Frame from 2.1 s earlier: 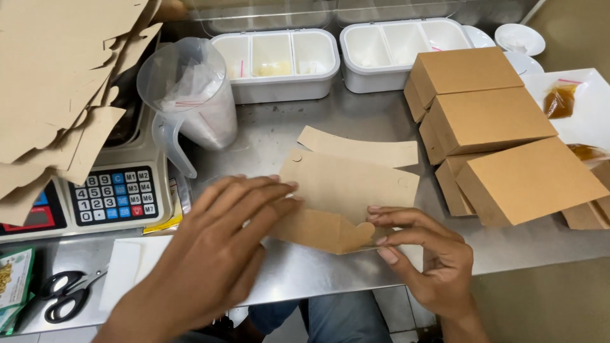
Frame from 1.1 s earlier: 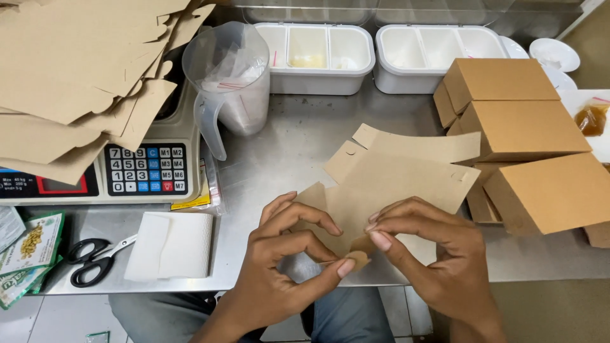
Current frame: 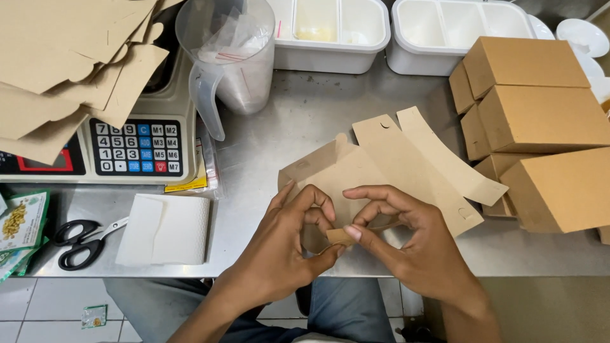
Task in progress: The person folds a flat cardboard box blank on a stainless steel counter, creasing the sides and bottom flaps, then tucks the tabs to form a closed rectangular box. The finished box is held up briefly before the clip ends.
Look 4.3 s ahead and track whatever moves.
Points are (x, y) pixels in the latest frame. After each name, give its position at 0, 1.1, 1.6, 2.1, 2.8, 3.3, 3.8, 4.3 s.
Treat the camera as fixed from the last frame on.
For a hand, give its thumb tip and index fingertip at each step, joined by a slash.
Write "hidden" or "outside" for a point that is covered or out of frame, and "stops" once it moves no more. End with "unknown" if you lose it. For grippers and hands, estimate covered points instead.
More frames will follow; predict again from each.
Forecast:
brown cardboard box blank: (386, 181) (374, 180) (377, 174) (378, 176) (378, 177) (375, 174) (414, 188) (427, 146)
left hand: (346, 249)/(333, 224) (338, 246)/(328, 225) (346, 241)/(335, 224) (347, 246)/(344, 223) (345, 245)/(340, 222) (338, 236)/(332, 207) (354, 243)/(347, 214) (357, 234)/(369, 205)
right hand: (349, 230)/(343, 196) (342, 234)/(336, 207) (353, 237)/(355, 214) (355, 241)/(356, 213) (351, 238)/(353, 211) (441, 284)/(442, 268) (432, 240)/(452, 205) (421, 197)/(433, 169)

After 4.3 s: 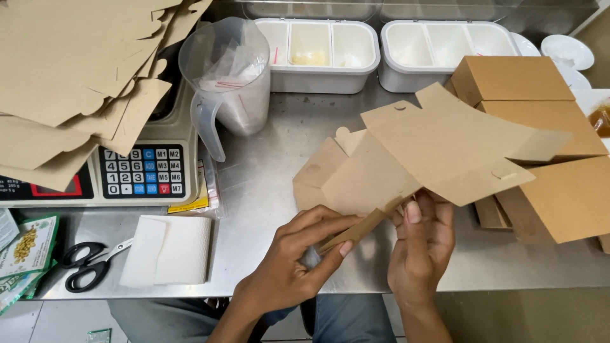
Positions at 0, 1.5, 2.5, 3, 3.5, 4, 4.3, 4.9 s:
brown cardboard box blank: (415, 160) (318, 160) (326, 176) (317, 177) (321, 172) (343, 146) (356, 156) (335, 168)
left hand: (351, 246)/(362, 218) (365, 209)/(353, 186) (316, 176)/(317, 168) (310, 181)/(312, 178) (325, 181)/(326, 181) (322, 179)/(320, 181) (338, 175)/(343, 171) (312, 134)/(312, 136)
right hand: (413, 209)/(424, 182) (385, 200)/(386, 202) (393, 159)/(401, 164) (379, 166)/(387, 171) (410, 151)/(393, 170) (430, 116)/(384, 111) (441, 96)/(390, 77) (371, 150)/(368, 131)

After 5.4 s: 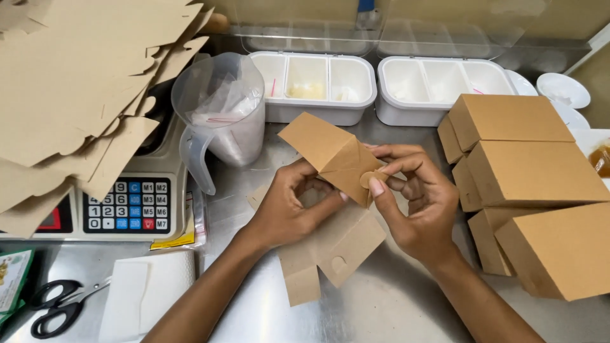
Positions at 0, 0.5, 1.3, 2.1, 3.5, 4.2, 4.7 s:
brown cardboard box blank: (329, 195) (321, 196) (314, 192) (350, 171) (355, 174) (361, 175) (345, 187)
left hand: (348, 198)/(353, 173) (349, 190)/(350, 175) (348, 193)/(344, 176) (358, 239)/(370, 238) (295, 176)/(324, 166) (354, 166)/(357, 162) (321, 161)/(334, 160)
right hand: (373, 183)/(380, 177) (367, 185)/(377, 184) (366, 184)/(372, 168) (426, 150)/(401, 150) (418, 152)/(414, 148) (415, 156)/(413, 144) (404, 176)/(398, 182)

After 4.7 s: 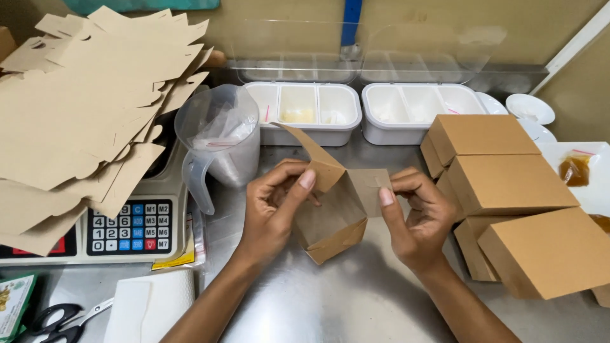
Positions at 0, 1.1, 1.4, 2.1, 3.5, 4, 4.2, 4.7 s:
brown cardboard box blank: (334, 198) (307, 173) (307, 175) (306, 173) (307, 169) (306, 174) (308, 174) (313, 172)
left hand: (312, 175)/(323, 174) (331, 200)/(330, 191) (340, 207)/(336, 196) (339, 204)/(334, 195) (337, 205)/(332, 195) (340, 206)/(330, 198) (339, 208)/(331, 209) (336, 208)/(334, 206)
right hand: (386, 186)/(382, 193) (359, 194)/(356, 190) (349, 195)/(351, 191) (349, 192)/(348, 189) (341, 201)/(344, 194) (335, 211)/(360, 179) (337, 217)/(355, 186) (337, 214)/(355, 180)

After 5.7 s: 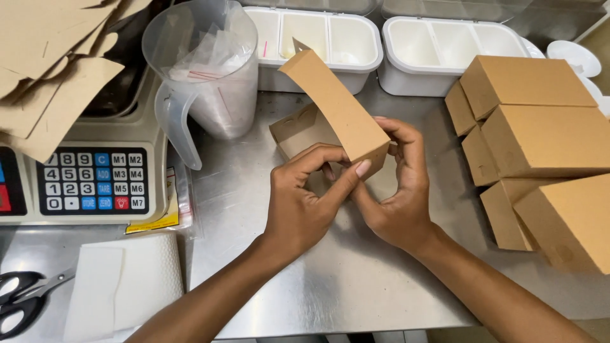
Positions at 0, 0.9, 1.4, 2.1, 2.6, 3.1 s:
brown cardboard box blank: (332, 122) (329, 125) (381, 144) (382, 131) (401, 121) (397, 115)
left hand: (363, 167)/(360, 164) (375, 169)/(366, 165) (310, 147)/(293, 77) (327, 138)/(324, 122) (331, 130)/(337, 117) (348, 148)/(345, 139)
right hand: (356, 166)/(379, 125) (365, 165)/(385, 119) (434, 127)/(435, 78) (387, 146)/(377, 136) (390, 135)/(387, 133) (368, 146)/(370, 136)

